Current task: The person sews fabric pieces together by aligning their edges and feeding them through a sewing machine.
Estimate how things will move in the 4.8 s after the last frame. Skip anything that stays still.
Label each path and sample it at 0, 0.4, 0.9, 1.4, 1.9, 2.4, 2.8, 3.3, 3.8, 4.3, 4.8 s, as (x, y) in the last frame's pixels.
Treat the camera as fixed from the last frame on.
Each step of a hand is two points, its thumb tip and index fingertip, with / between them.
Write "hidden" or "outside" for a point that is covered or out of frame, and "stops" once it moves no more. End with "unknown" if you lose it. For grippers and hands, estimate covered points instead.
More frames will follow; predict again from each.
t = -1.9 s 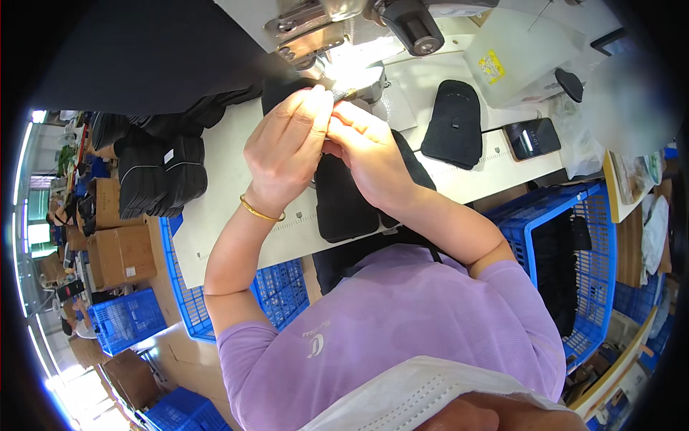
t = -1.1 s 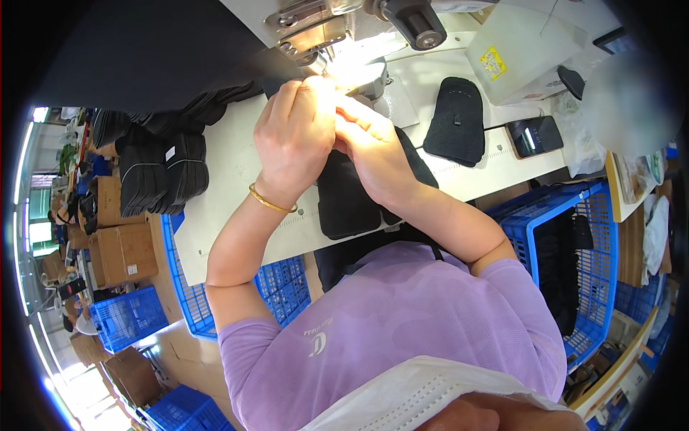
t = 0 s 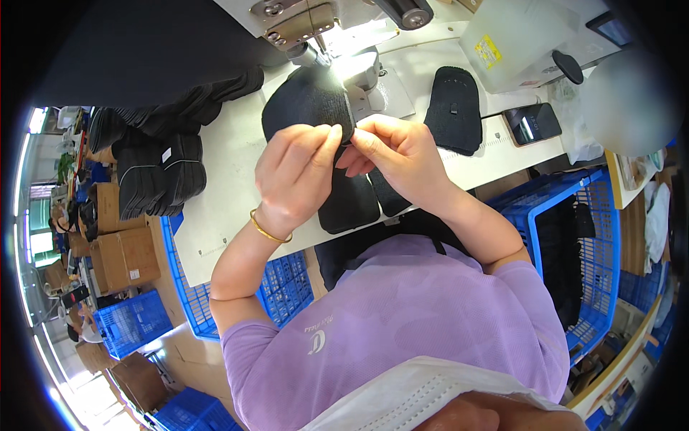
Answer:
black layered fabric piece: (307, 106) (308, 107) (269, 97) (245, 97) (247, 101) (279, 100) (303, 96) (297, 98) (284, 87) (321, 104) (336, 202)
left hand: (323, 148)/(336, 127) (333, 147)/(345, 132) (323, 122)/(327, 97) (312, 102)/(315, 77) (313, 106)/(317, 78) (256, 110)/(276, 79) (317, 133)/(329, 104) (333, 132)/(340, 102) (330, 112)/(329, 93) (350, 120)/(310, 89) (301, 177)/(299, 155)
right hand: (355, 134)/(346, 150) (356, 137)/(356, 149) (349, 99)/(343, 117) (348, 100)/(337, 111) (348, 108)/(339, 121) (345, 127)/(340, 139) (333, 142)/(330, 156) (345, 130)/(330, 134) (340, 106)/(324, 113) (350, 112)/(332, 102) (350, 164)/(350, 139)

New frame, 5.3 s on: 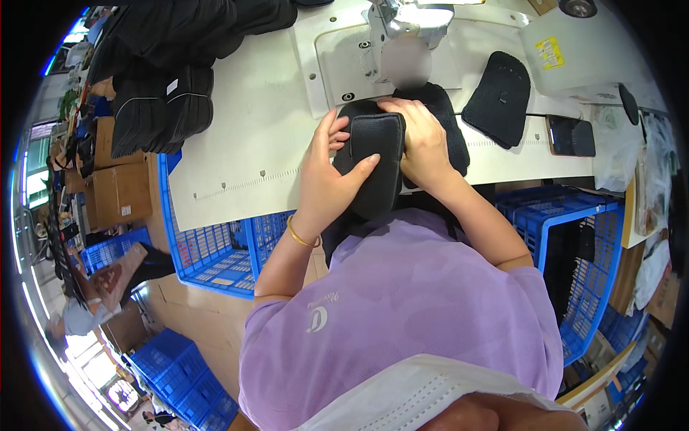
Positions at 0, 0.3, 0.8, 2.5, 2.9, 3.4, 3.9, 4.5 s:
black layered fabric piece: (375, 162) (373, 153) (318, 135) outside hidden hidden hidden hidden
black rounded fabric panel: (355, 110) (355, 110) (355, 110) (355, 110) (355, 110) (355, 110) (374, 150) (351, 106)
left hand: (367, 152)/(336, 108) (389, 163)/(368, 117) (297, 133)/(288, 99) outside (388, 4)/outside (381, 143)/(341, 109) (376, 133)/(357, 111) (346, 94)/(346, 80)
right hand: (386, 134)/(384, 105) (383, 136)/(381, 103) (391, 126)/(387, 104) (394, 124)/(391, 116) (396, 121)/(391, 115) (423, 132)/(445, 97) (439, 123)/(446, 98) (411, 106)/(399, 98)

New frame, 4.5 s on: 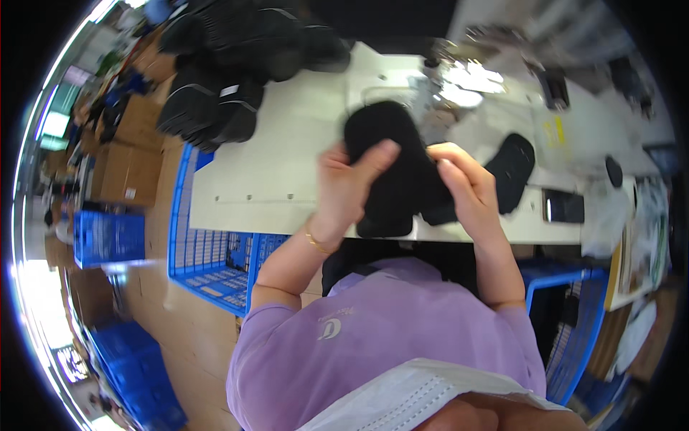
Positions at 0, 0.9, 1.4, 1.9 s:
black rounded fabric panel: (393, 156) (383, 167) (423, 197) (355, 197)
left hand: (391, 146)/(392, 134) (330, 126)/(321, 111) (389, 135)/(381, 116) (351, 172)/(341, 148)
right hand: (437, 166)/(429, 158) (410, 193)/(403, 181) (422, 210)/(415, 220) (398, 223)/(392, 224)

